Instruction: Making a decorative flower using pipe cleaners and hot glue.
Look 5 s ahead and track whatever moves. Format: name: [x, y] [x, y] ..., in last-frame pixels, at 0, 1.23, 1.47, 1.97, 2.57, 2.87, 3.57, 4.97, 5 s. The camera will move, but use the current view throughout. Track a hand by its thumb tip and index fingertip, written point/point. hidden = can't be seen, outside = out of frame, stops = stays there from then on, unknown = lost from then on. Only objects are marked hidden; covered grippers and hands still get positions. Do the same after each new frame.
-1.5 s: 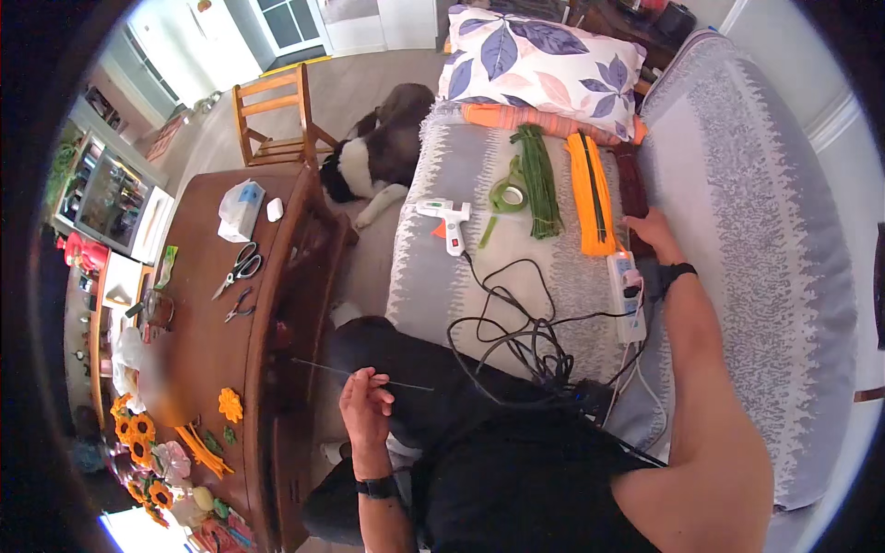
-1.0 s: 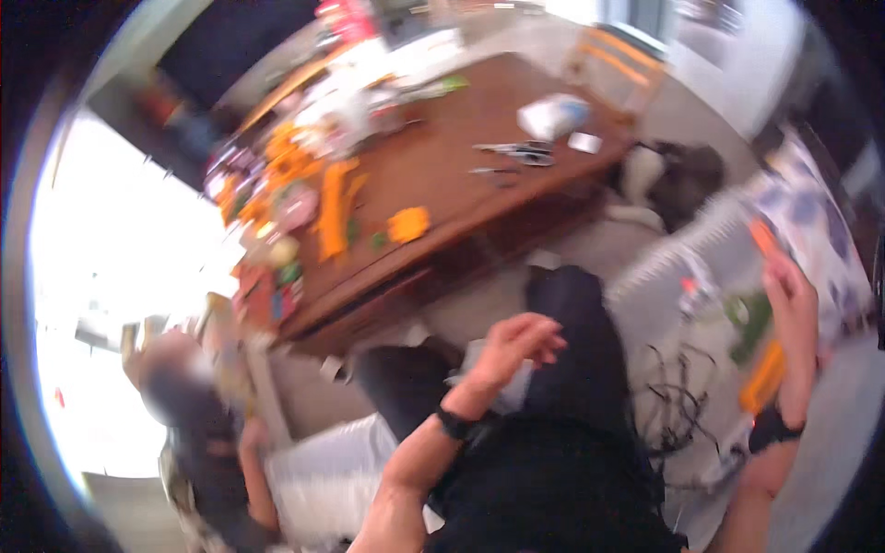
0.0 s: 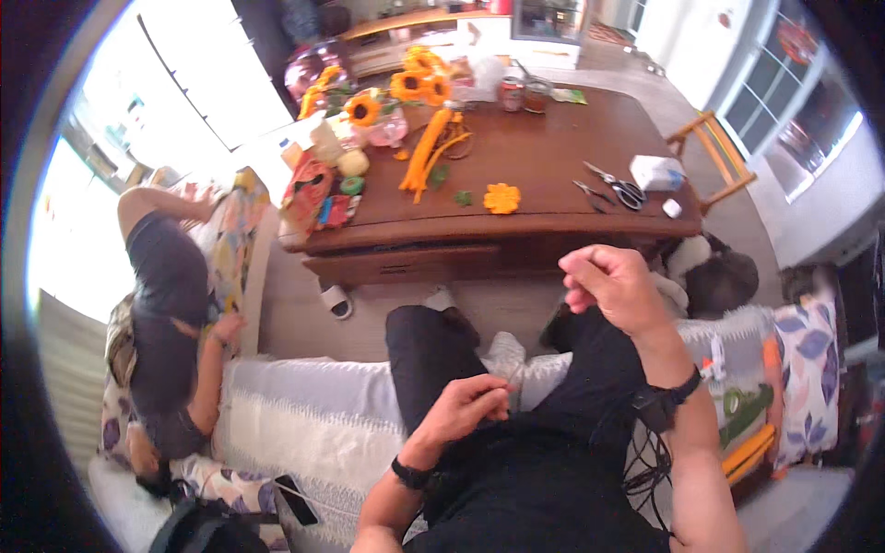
thin green floral wire: [532, 354] [519, 332] [505, 343] hidden hidden hidden hidden hidden hidden
needle-nose pliers with red and black handles: [593, 195] [593, 195] [593, 195] [600, 202] [605, 215] [591, 258] [550, 352] [548, 367] [548, 367]
left hand: [504, 391]/[512, 392] [518, 335]/[528, 334] [499, 352]/[509, 347] [506, 353]/[516, 342] [501, 336]/[512, 329] [434, 301]/[449, 287] [495, 328]/[508, 325] [523, 356]/[527, 359] [523, 355]/[527, 359]
right hand: [572, 258]/[565, 269] [595, 232]/[599, 227] [597, 208]/[604, 188] [604, 214]/[604, 198] [606, 223]/[610, 219] [586, 272]/[582, 269] [563, 369]/[545, 386] [562, 377]/[557, 400] [561, 377]/[557, 400]

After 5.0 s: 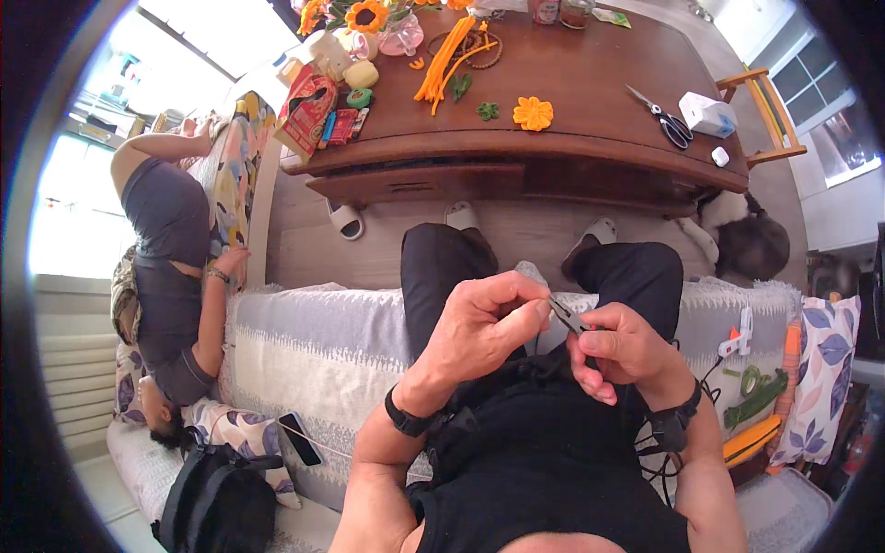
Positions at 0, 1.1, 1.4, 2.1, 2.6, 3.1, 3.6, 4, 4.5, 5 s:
thin green floral wire: hidden [441, 345] [441, 347] [446, 350] hidden hidden hidden [486, 354] hidden hidden
right hand: [586, 338]/[578, 363] [575, 331]/[577, 355] [568, 335]/[576, 356] [556, 327]/[570, 347] [555, 319]/[568, 326] [562, 328]/[572, 336] [568, 343]/[571, 350] stops

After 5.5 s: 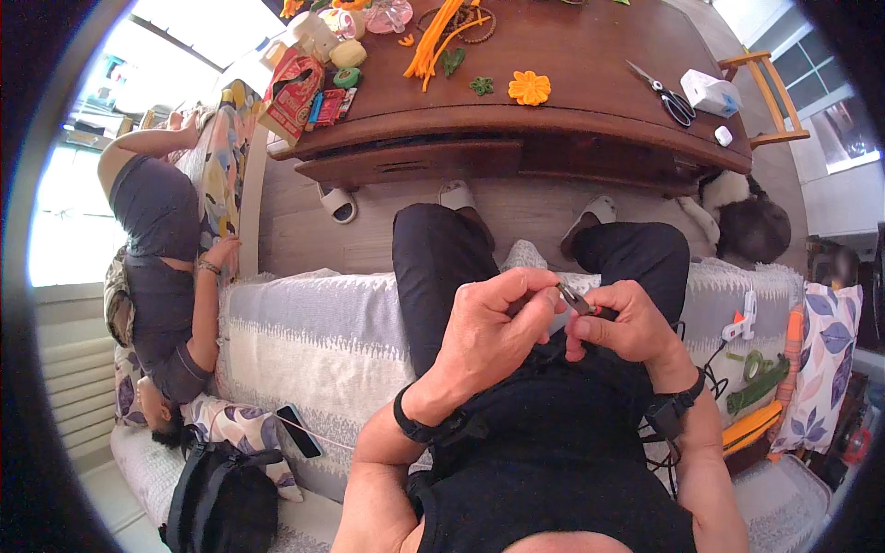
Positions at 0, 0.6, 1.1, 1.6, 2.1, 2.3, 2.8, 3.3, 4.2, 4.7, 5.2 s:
needle-nose pliers with red and black handles: [582, 304] [581, 303] [581, 298] [582, 300] [582, 297] [578, 288] [580, 294] [584, 299] [584, 297] [619, 266] [594, 257]
right hand: [576, 329]/[573, 336] [575, 329]/[575, 336] [576, 313]/[584, 338] [569, 310]/[583, 337] [568, 304]/[581, 328] [568, 299]/[579, 323] [570, 308]/[581, 329] [569, 309]/[582, 329] [580, 316]/[582, 330] [599, 299]/[596, 309] [585, 287]/[578, 287]

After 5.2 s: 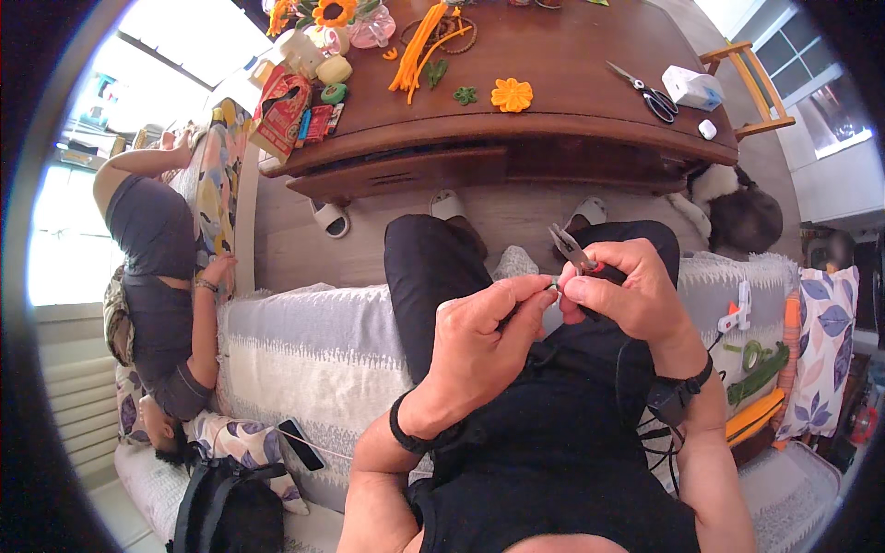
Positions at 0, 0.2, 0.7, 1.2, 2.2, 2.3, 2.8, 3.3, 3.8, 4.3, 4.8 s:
thin green floral wire: [539, 294] [538, 294] [493, 318] [451, 340] [615, 228] [614, 211] [618, 114] [591, 113] [588, 115] [572, 98] [568, 107]
needle-nose pliers with red and black handles: [578, 257] [576, 258] [581, 258] [581, 279] [701, 174] [712, 166] [635, 145] [602, 109] [598, 105] [594, 89] [594, 89]
left hand: [543, 299]/[545, 283] [542, 297]/[544, 281] [548, 295]/[550, 285] [553, 313]/[552, 303] [534, 265]/[522, 266] [540, 250]/[528, 251] [575, 144]/[578, 145] [556, 154]/[560, 163] [550, 157]/[555, 167] [538, 144]/[545, 155] [522, 125]/[525, 138]
right hand: [571, 286]/[564, 288] [568, 286]/[562, 289] [568, 285]/[572, 283] [574, 306]/[573, 307] [687, 183]/[680, 193] [702, 173]/[691, 181] [638, 147]/[632, 150] [598, 115]/[608, 102] [598, 109]/[604, 101] [576, 93]/[564, 98] [591, 87]/[582, 95]

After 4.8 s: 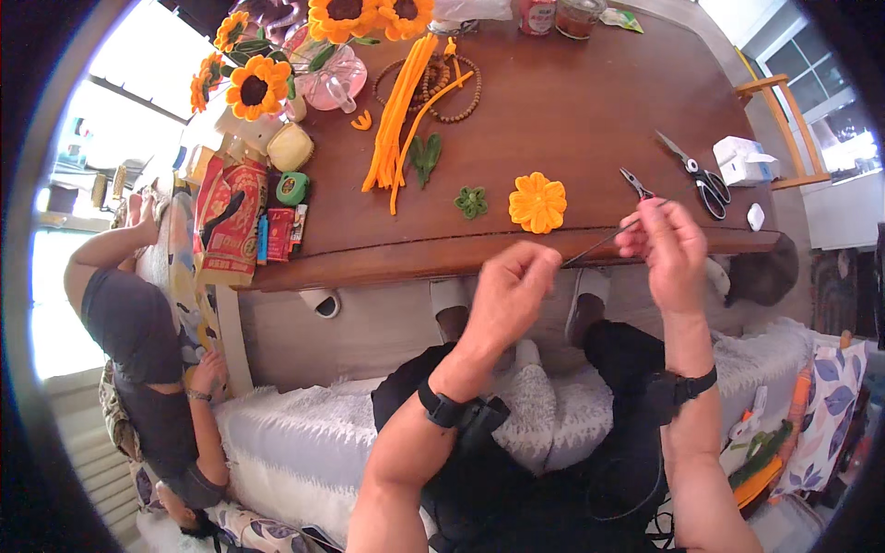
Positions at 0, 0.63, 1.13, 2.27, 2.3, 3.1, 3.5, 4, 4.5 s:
thin green floral wire: [618, 232] [753, 207] [692, 182] [713, 246] [713, 246] [712, 255] [709, 269] [708, 280] [684, 250]
green looped pipe-cleaner calyx: [472, 202] [476, 201] [478, 196] [532, 216] [532, 216] [537, 219] [536, 219] [537, 218] [548, 228]
left hand: [553, 255]/[555, 270] [485, 202]/[472, 190] [473, 196]/[464, 187] [513, 221]/[526, 203] [514, 220]/[526, 203] [513, 221]/[529, 206] [514, 219]/[532, 207] [514, 219]/[531, 208] [524, 221]/[537, 215]
right hand: [653, 205]/[637, 210] [710, 206]/[702, 193] [658, 199]/[659, 190] [630, 234]/[638, 217] [629, 234]/[637, 217] [611, 235]/[622, 219] [591, 236]/[599, 220] stops

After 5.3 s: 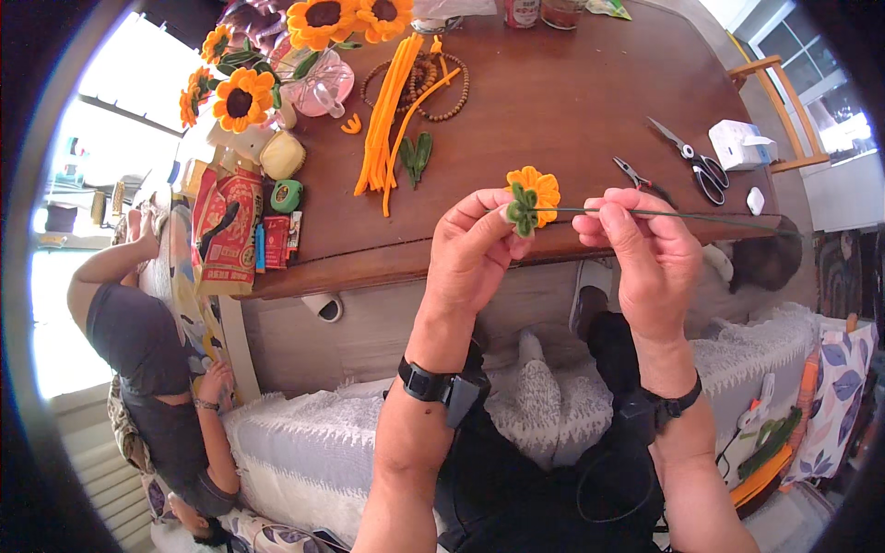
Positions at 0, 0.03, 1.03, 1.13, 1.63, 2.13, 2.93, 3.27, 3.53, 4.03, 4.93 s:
thin green floral wire: [658, 213] [658, 213] [604, 202] [602, 201] [618, 205] [528, 156] [533, 167] [526, 223] [520, 228] [525, 228] [526, 249]
green looped pipe-cleaner calyx: [523, 210] [523, 210] [541, 208] [540, 209] [543, 231] [526, 205] [527, 197] [521, 193] [520, 192] [529, 202] [528, 214]
left hand: [502, 205]/[507, 199] [501, 206]/[507, 200] [525, 228]/[518, 201] [524, 227]/[519, 203] [530, 240]/[530, 231] [524, 219]/[531, 208] [519, 206]/[525, 202] [515, 204]/[518, 197] [514, 207]/[517, 198] [521, 214]/[531, 205] [521, 225]/[531, 211]
right hand: [613, 210]/[608, 193] [611, 211]/[606, 194] [616, 198]/[607, 184] [615, 198]/[607, 184] [586, 212]/[580, 201] [569, 230]/[574, 217] [519, 269]/[526, 270] [512, 297]/[528, 300] [507, 279]/[516, 279] [512, 272]/[515, 269] [514, 273]/[516, 267]

